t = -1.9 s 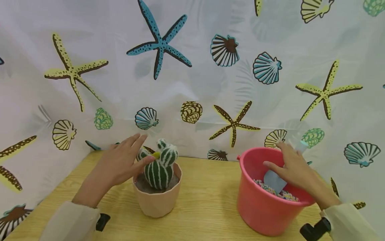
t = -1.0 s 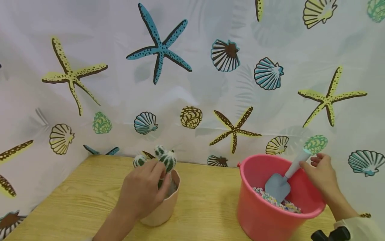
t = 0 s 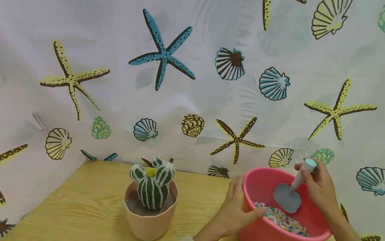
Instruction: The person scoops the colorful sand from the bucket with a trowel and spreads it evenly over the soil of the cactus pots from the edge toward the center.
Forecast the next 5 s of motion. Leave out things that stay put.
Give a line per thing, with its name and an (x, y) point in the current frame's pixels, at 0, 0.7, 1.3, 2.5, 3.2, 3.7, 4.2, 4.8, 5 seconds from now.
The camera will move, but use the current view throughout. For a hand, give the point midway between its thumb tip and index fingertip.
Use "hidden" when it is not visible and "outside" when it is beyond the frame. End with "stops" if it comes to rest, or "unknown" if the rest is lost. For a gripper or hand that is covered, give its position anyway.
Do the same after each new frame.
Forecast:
light blue plastic trowel: (293, 189) (293, 192) (293, 197) (286, 204) (286, 200) (288, 193) (285, 202) (288, 194) (289, 191)
right hand: (280, 158) (282, 166) (283, 168) (277, 169) (278, 166) (277, 163) (278, 169) (285, 166) (288, 164)

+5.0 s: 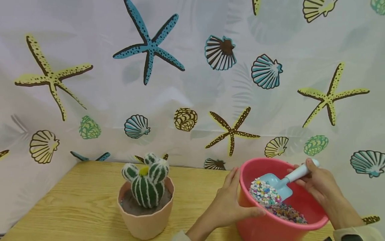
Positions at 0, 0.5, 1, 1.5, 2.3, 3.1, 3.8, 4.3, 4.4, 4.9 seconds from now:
light blue plastic trowel: (284, 181) (284, 178) (287, 175) (280, 170) (261, 161) (233, 161) (213, 160) (205, 163) (204, 165) (198, 169)
left hand: (238, 177) (234, 177) (232, 190) (210, 209) (154, 211) (123, 181) (131, 178) (133, 181) (132, 181) (129, 183)
right hand: (282, 154) (287, 152) (292, 151) (284, 146) (268, 142) (245, 140) (226, 139) (218, 142) (216, 143) (209, 147)

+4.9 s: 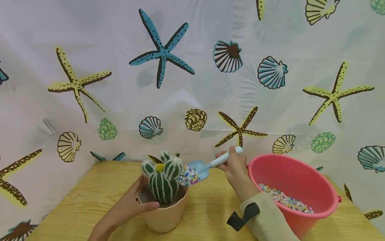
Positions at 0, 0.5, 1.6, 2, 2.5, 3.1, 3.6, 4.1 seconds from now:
light blue plastic trowel: (208, 166) (205, 167) (201, 159) (195, 166) (194, 164) (202, 160) (224, 152) (243, 145)
left hand: (145, 179) (144, 181) (144, 182) (144, 181) (144, 181) (141, 184) (140, 190) (148, 194)
right hand: (218, 145) (213, 144) (201, 129) (194, 136) (190, 134) (200, 129) (221, 124) (241, 118)

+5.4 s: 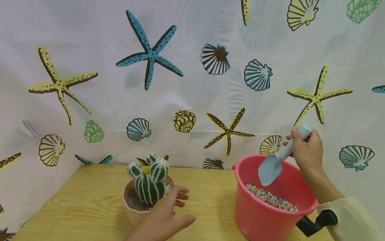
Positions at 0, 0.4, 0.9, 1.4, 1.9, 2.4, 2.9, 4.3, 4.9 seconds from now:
light blue plastic trowel: (280, 159) (286, 170) (285, 176) (287, 176) (287, 178) (268, 175) (283, 173) (283, 174) (265, 178)
left hand: (183, 193) (198, 187) (210, 178) (223, 169) (233, 169) (238, 172) (236, 171) stops
right hand: (274, 128) (275, 141) (269, 148) (271, 152) (273, 155) (257, 149) (262, 148) (267, 149) (257, 148)

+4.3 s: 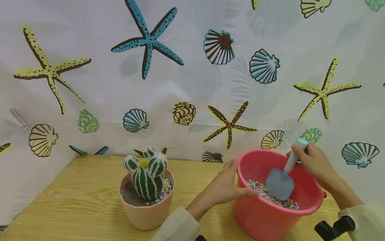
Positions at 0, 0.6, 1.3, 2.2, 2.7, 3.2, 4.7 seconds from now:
light blue plastic trowel: (286, 173) (266, 176) (269, 174) (275, 168) (276, 169) (277, 168) (265, 159)
left hand: (234, 168) (235, 169) (234, 168) (232, 168) (232, 168) (232, 169) (207, 179)
right hand: (270, 146) (260, 145) (269, 148) (283, 148) (282, 147) (284, 149) (280, 145)

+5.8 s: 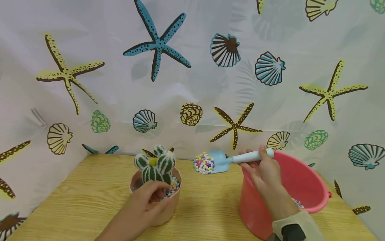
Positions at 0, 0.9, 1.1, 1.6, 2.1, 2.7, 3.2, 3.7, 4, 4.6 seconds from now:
light blue plastic trowel: (229, 161) (214, 167) (212, 168) (206, 171) (206, 171) (202, 175) (202, 175) (200, 175) (196, 176) (194, 175)
cactus in a peach pot: (156, 189) (156, 189) (156, 189) (156, 192) (156, 194) (154, 197) (153, 197) (152, 198) stops
left hand: (163, 185) (133, 167) (134, 166) (138, 176) (144, 183) (139, 185) (141, 182) (137, 184) (137, 185) (143, 186)
right hand: (245, 143) (228, 146) (225, 146) (221, 149) (219, 149) (215, 152) (215, 152) (212, 151) (207, 148) (202, 146)

